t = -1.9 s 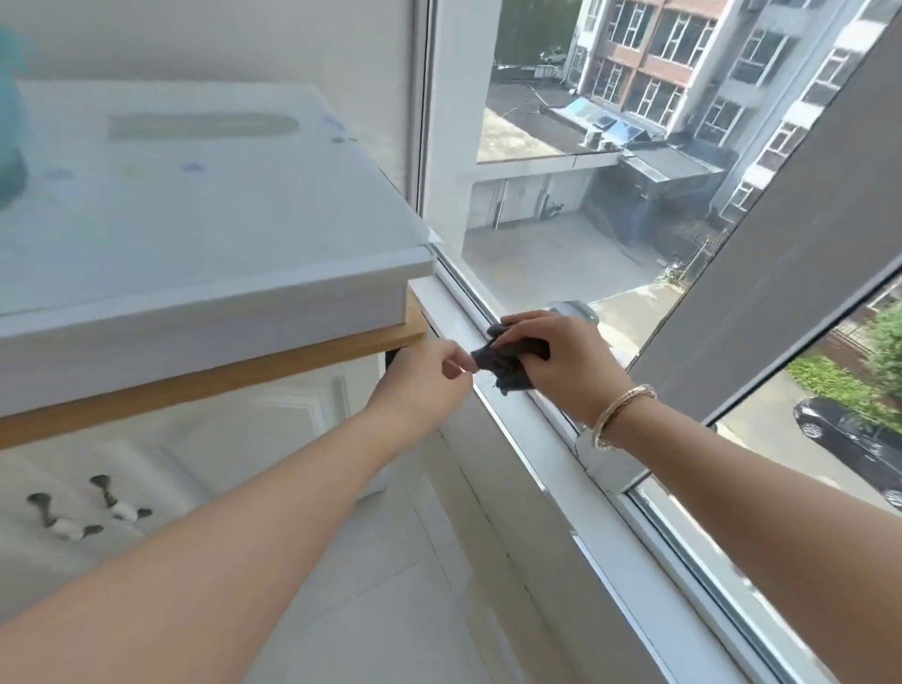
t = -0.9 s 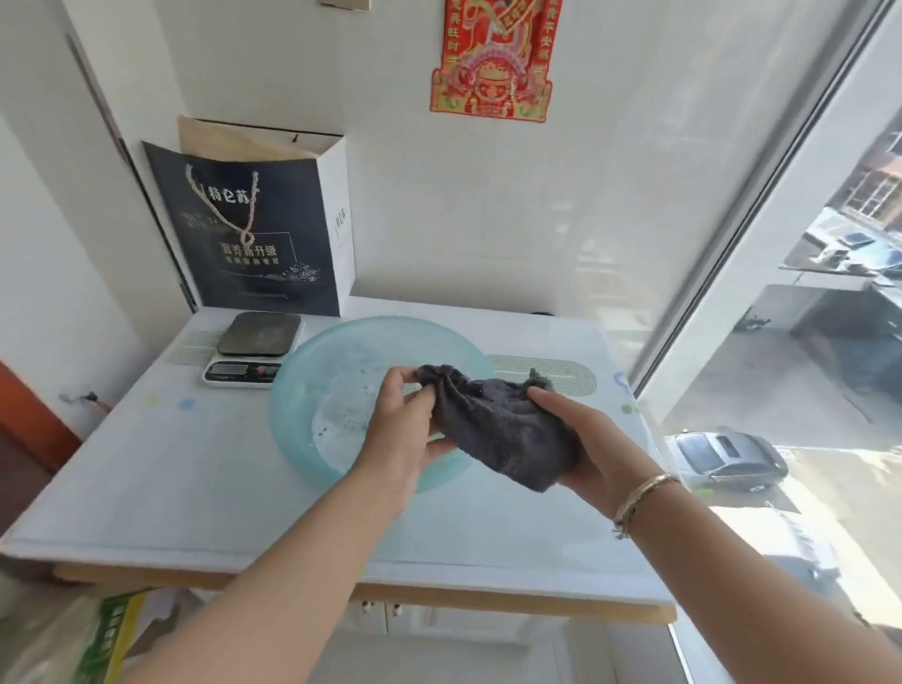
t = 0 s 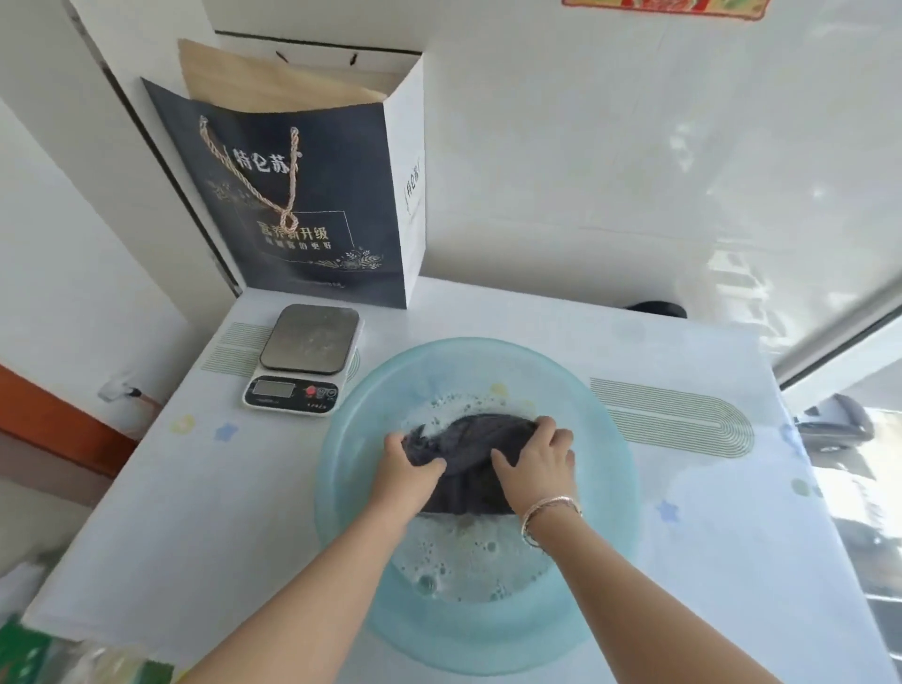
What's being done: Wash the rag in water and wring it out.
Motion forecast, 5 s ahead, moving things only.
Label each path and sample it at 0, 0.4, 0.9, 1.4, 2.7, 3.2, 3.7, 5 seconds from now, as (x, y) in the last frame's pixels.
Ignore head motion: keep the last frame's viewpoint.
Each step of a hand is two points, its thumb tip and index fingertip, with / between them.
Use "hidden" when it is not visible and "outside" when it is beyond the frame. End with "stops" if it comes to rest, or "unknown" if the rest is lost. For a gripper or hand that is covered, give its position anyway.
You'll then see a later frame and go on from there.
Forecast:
dark gray rag: (469, 463) (450, 450) (454, 460) (477, 471) (462, 496) (454, 470) (465, 487) (506, 474)
left hand: (438, 462)/(415, 444) (449, 412)/(454, 430) (430, 435)/(428, 436) (417, 429)/(413, 423) (463, 440)/(479, 468) (446, 426)/(461, 439) (448, 442)/(443, 456) (485, 502)/(490, 458)
right hand: (497, 449)/(537, 428) (438, 398)/(445, 439) (478, 413)/(505, 420) (493, 437)/(492, 446) (482, 414)/(494, 436) (450, 409)/(462, 442) (487, 430)/(504, 449) (502, 450)/(508, 446)

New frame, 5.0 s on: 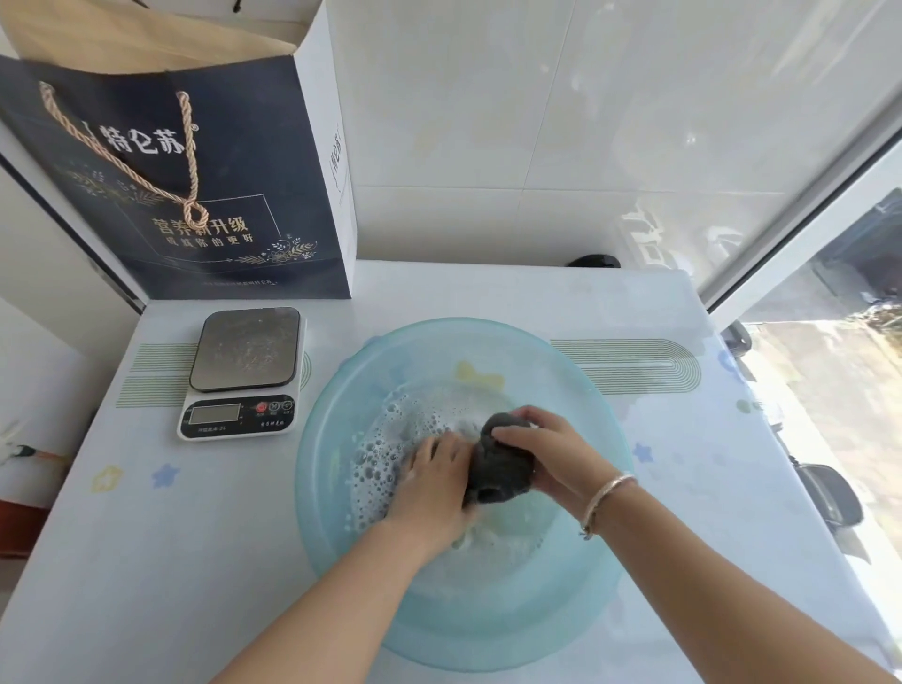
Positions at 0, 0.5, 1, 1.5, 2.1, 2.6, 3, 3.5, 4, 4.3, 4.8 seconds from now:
dark gray rag: (500, 460) (488, 439) (489, 449) (479, 450) (486, 435) (483, 460) (480, 416) (464, 431) (452, 430) (457, 443) (454, 398)
left hand: (478, 490)/(474, 445) (474, 435)/(489, 406) (455, 426)/(475, 399) (443, 434)/(447, 444) (468, 435)/(464, 398) (457, 454)/(470, 428) (488, 444)/(480, 368) (439, 409)/(466, 392) (423, 410)/(432, 413) (444, 472)/(444, 468) (451, 418)/(454, 406)
right hand: (491, 436)/(496, 431) (507, 455)/(502, 452) (501, 376)/(446, 422) (465, 484)/(494, 485) (471, 468)/(484, 451) (460, 470)/(442, 450) (483, 412)/(461, 418) (465, 430)/(440, 435) (445, 442)/(469, 448) (453, 423)/(469, 437) (452, 386)/(451, 414)

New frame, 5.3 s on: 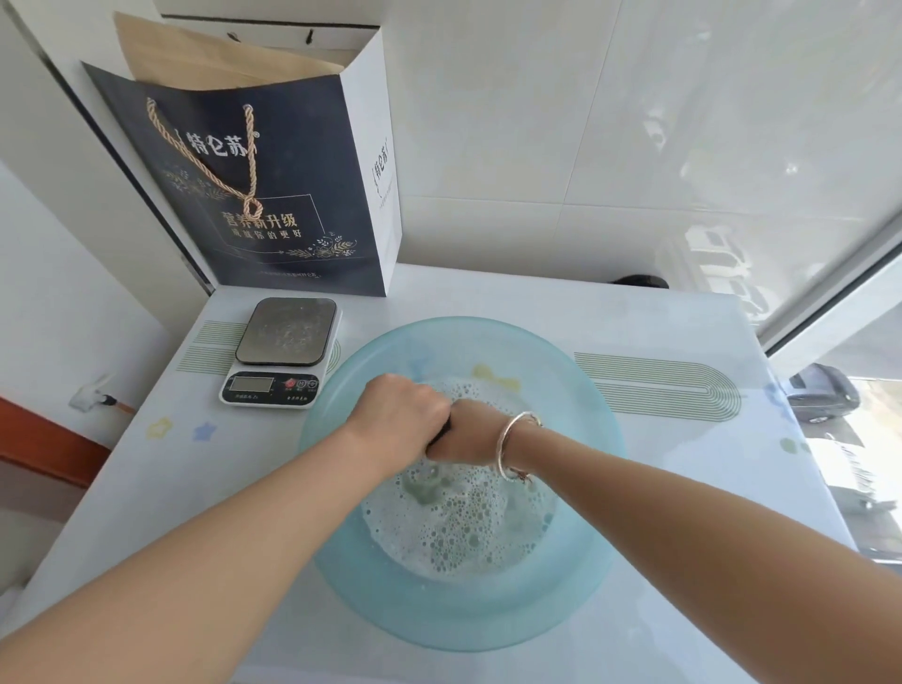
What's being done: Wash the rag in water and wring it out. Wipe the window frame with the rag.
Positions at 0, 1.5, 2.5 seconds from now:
dark gray rag: (441, 430) (868, 401) outside
left hand: (423, 411)/(433, 414) (842, 396)/(833, 364) outside
right hand: (435, 447)/(451, 454) (846, 408)/(861, 396) outside

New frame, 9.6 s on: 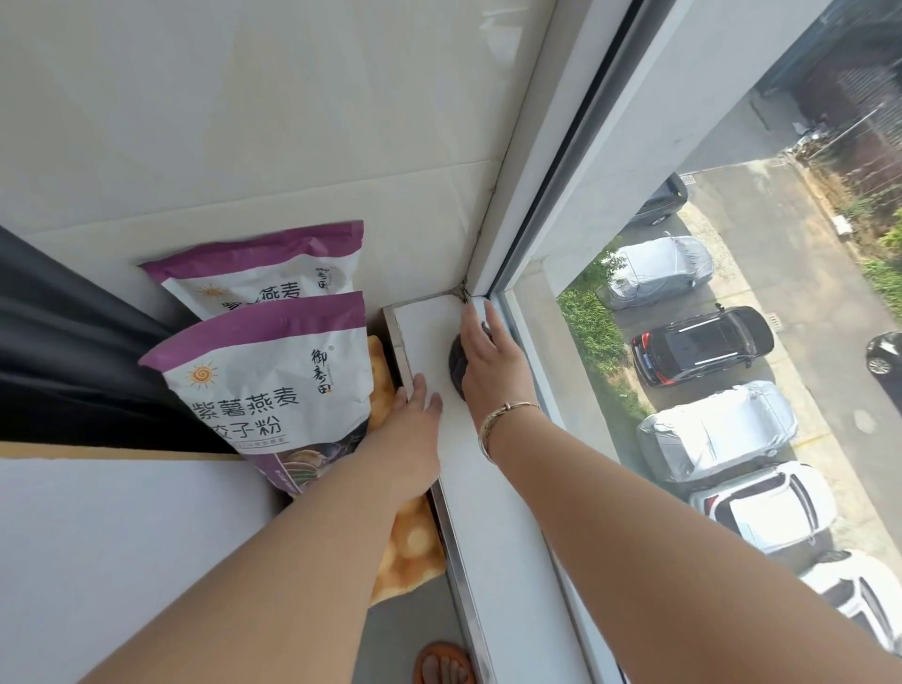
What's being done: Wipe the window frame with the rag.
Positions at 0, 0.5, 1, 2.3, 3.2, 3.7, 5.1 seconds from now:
dark gray rag: (468, 364) (473, 367) (504, 444) (549, 581) outside outside outside
left hand: (414, 438)/(438, 380) (429, 455)/(457, 403) (458, 534)/(482, 465) outside/(501, 640) outside outside outside
right hand: (473, 382)/(472, 344) (493, 395)/(478, 348) (526, 474)/(502, 413) (578, 611)/(558, 540) outside outside outside

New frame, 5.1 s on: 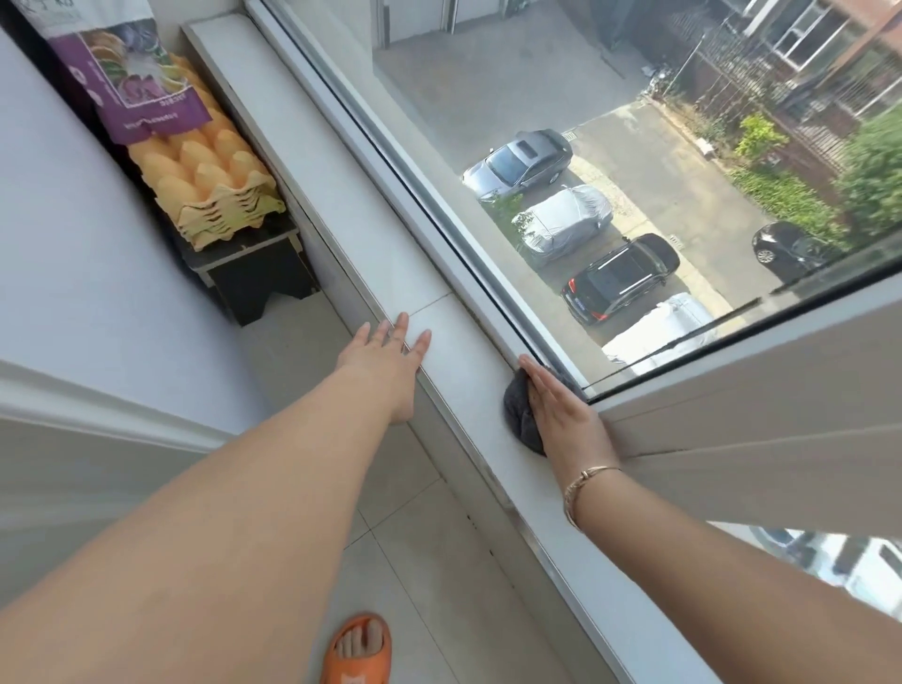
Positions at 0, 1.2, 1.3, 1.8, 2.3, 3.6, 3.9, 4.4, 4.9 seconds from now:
dark gray rag: (530, 409) (593, 422) (607, 422) (565, 439) (582, 433) (536, 460) (552, 470) (584, 519) (598, 528)
left hand: (386, 382)/(429, 320) (542, 462)/(562, 425) (567, 482)/(588, 429) (471, 422)/(505, 383) (457, 434)/(489, 389) (531, 449)/(549, 437) (540, 440)/(554, 440) (575, 480)/(573, 488) (588, 519)/(604, 508)
right hand: (555, 421)/(519, 372) (617, 435)/(583, 371) (652, 428)/(623, 363) (580, 444)/(557, 402) (579, 452)/(562, 421) (551, 491)/(558, 445) (563, 484)/(563, 460) (641, 538)/(615, 514) (666, 568)/(635, 511)

